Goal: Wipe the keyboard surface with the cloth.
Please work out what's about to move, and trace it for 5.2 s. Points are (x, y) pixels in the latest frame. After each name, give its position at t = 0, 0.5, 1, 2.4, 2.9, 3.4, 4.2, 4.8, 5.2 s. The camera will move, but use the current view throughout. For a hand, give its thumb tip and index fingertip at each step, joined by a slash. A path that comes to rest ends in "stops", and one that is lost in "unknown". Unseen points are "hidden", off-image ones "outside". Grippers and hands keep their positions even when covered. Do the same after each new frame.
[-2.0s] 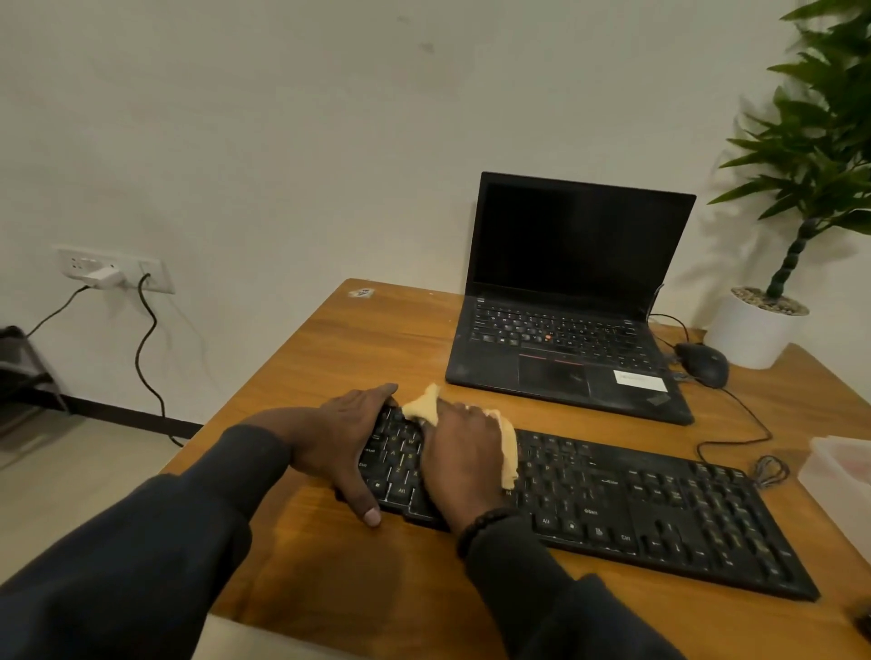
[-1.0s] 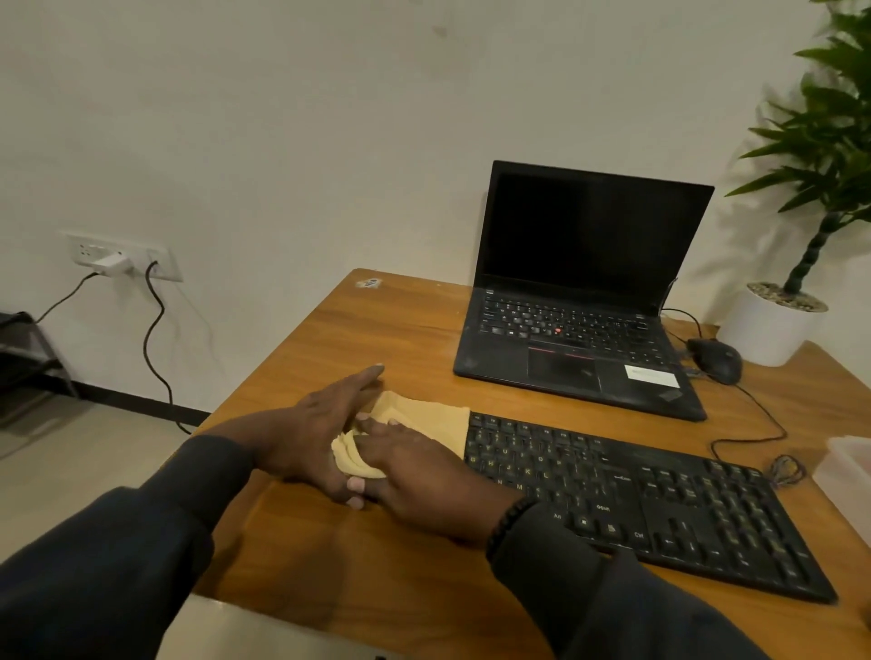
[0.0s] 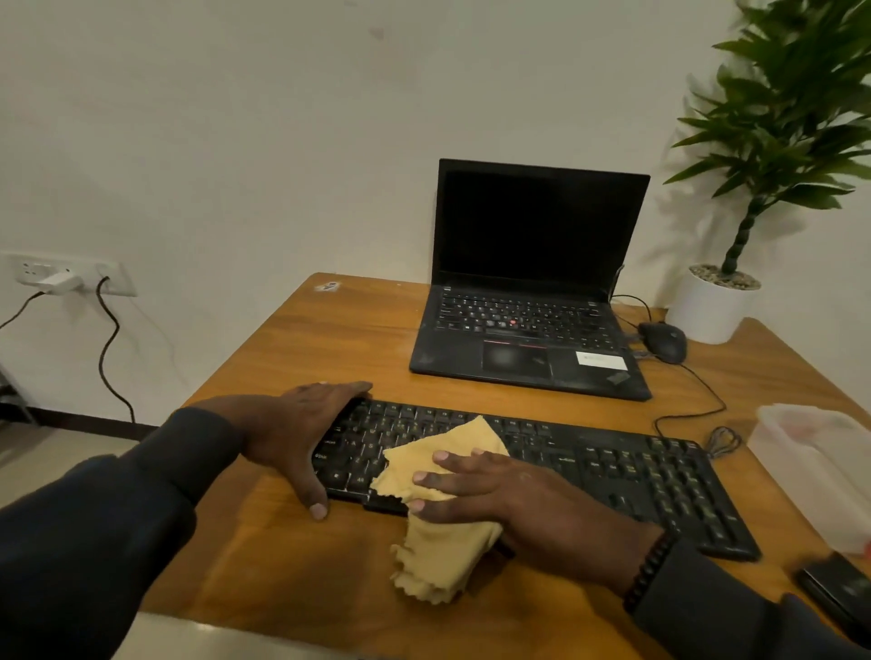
yellow cloth: (442, 504) (645, 539) (563, 430) (612, 382) (616, 453) (719, 432) (629, 496) (851, 566) outside
left hand: (335, 506)/(377, 382) (341, 521)/(380, 388) (558, 547)/(549, 420) (559, 540)/(550, 406) (555, 538)/(548, 394) (554, 543)/(559, 398) (603, 542)/(591, 404) (766, 550)/(742, 442) (839, 559)/(838, 494)
right hand: (472, 516)/(411, 495) (678, 558)/(624, 545) (588, 441)/(553, 400) (630, 391)/(607, 379) (665, 448)/(619, 426) (767, 407)/(740, 402) (669, 503)/(642, 459) outside outside

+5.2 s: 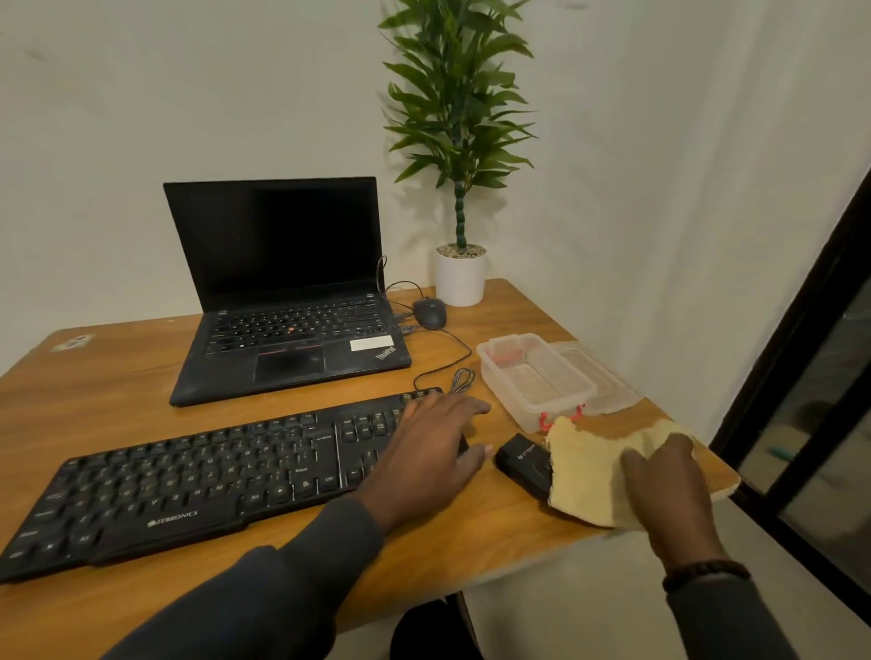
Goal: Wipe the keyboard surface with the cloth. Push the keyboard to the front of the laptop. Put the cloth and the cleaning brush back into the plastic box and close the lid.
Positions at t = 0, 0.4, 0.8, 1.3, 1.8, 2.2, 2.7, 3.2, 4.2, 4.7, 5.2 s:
black external keyboard: (259, 469) (259, 469) (259, 469) (262, 469) (275, 464) (281, 368) (297, 350) (302, 353) (292, 353) stops
yellow cloth: (606, 474) (601, 472) (603, 464) (603, 464) (603, 464) hidden hidden hidden (607, 466) (620, 479) (630, 415)
left hand: (496, 438)/(495, 392) (480, 445)/(478, 405) (356, 408)/(364, 407) (130, 442)/(99, 448) (90, 446)/(69, 485) (107, 348)/(96, 386) (161, 335)/(150, 365) (169, 334)/(154, 362) (569, 412)/(568, 398) (620, 419)/(623, 397) (618, 407)/(609, 336)
right hand: (635, 450)/(667, 443) (622, 439)/(670, 424) (418, 392)/(416, 396) (412, 392)/(435, 384) (424, 382)/(448, 386) (420, 307)/(434, 326) (406, 297)/(409, 299) (405, 311)/(421, 325) (641, 375)/(640, 385) (632, 456)/(644, 463) (631, 346)/(616, 346)

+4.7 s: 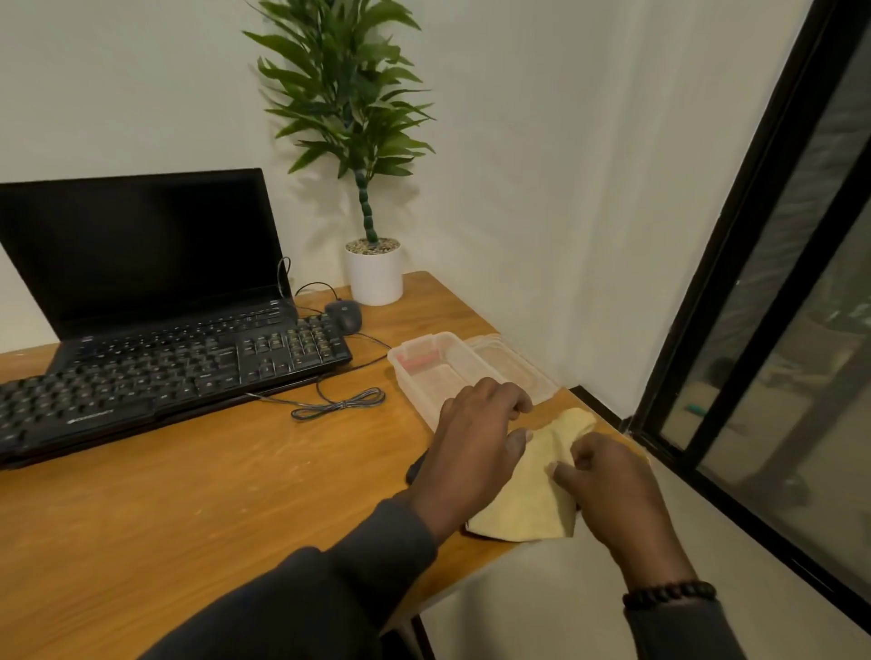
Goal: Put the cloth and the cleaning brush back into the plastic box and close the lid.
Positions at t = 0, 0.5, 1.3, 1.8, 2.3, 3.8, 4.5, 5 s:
yellow cloth: (539, 483) (530, 420) (447, 353) (444, 349) (443, 362) (413, 308) stops
black cleaning brush case: (418, 471) (418, 471) (418, 471) (418, 471) (418, 471) (457, 379) (437, 375) (446, 372)
left hand: (531, 423)/(534, 398) (521, 417)/(511, 337) (455, 321)/(450, 265) (449, 330)/(448, 302) (452, 352)/(464, 328) (417, 374)/(414, 382) (419, 372)/(415, 377) (423, 368)/(420, 379)
right hand: (548, 457)/(561, 463) (526, 352)/(512, 352) (496, 350)/(481, 339) (459, 367)/(460, 347) (471, 373)/(460, 359) (440, 403)/(462, 360) (439, 359)/(439, 345) (535, 372)/(560, 392)

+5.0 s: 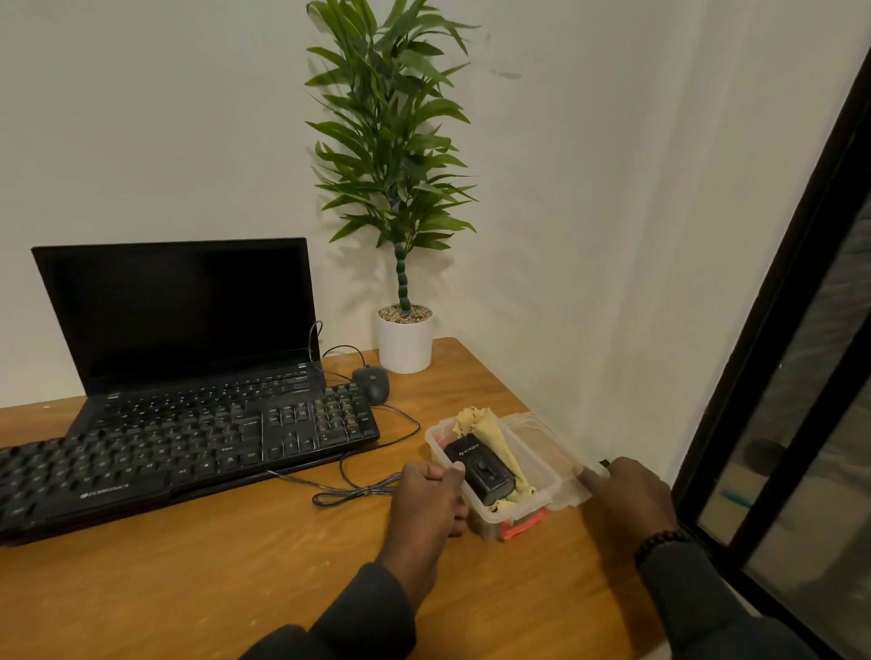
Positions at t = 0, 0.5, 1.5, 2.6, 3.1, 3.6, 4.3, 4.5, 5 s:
clear plastic lid: (554, 460) (553, 411) (490, 460) (499, 463) (498, 465) (499, 462) (497, 450) stops
left hand: (457, 458)/(453, 470) (450, 456)/(450, 464) (466, 471)/(454, 466) (511, 481)/(511, 464) (542, 524)/(522, 491) (436, 439)/(438, 439) (434, 391)/(431, 415) (452, 403)/(444, 423) (455, 413)/(457, 408)
right hand: (574, 464)/(601, 488) (575, 401)/(581, 399) (513, 454)/(515, 424) (560, 508)/(554, 505) (545, 498)/(550, 457) (524, 475)/(528, 443) (475, 464)/(475, 433) stops

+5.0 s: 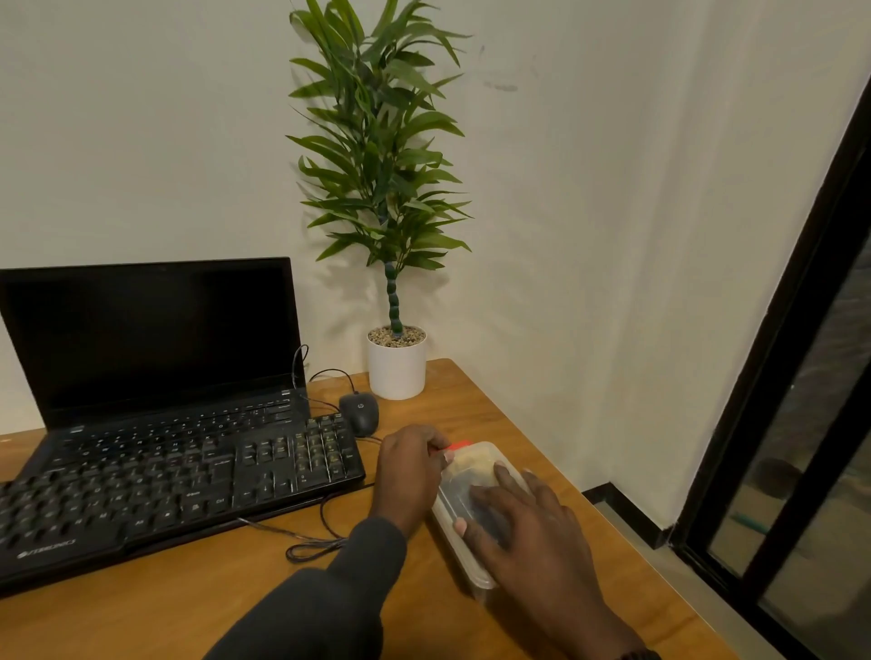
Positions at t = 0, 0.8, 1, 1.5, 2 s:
clear plastic box with red latches: (491, 520) (489, 519) (490, 519) (472, 483) (450, 433)
clear plastic lid: (491, 510) (489, 510) (490, 510) (472, 474) (450, 425)
left hand: (449, 449)/(451, 443) (467, 447)/(472, 437) (464, 444)/(473, 436) (415, 438)/(419, 425) (378, 462)/(388, 444)
right hand: (463, 520)/(467, 477) (462, 517)/(468, 475) (461, 519)/(467, 473) (443, 531)/(464, 457) (423, 443)/(447, 421)

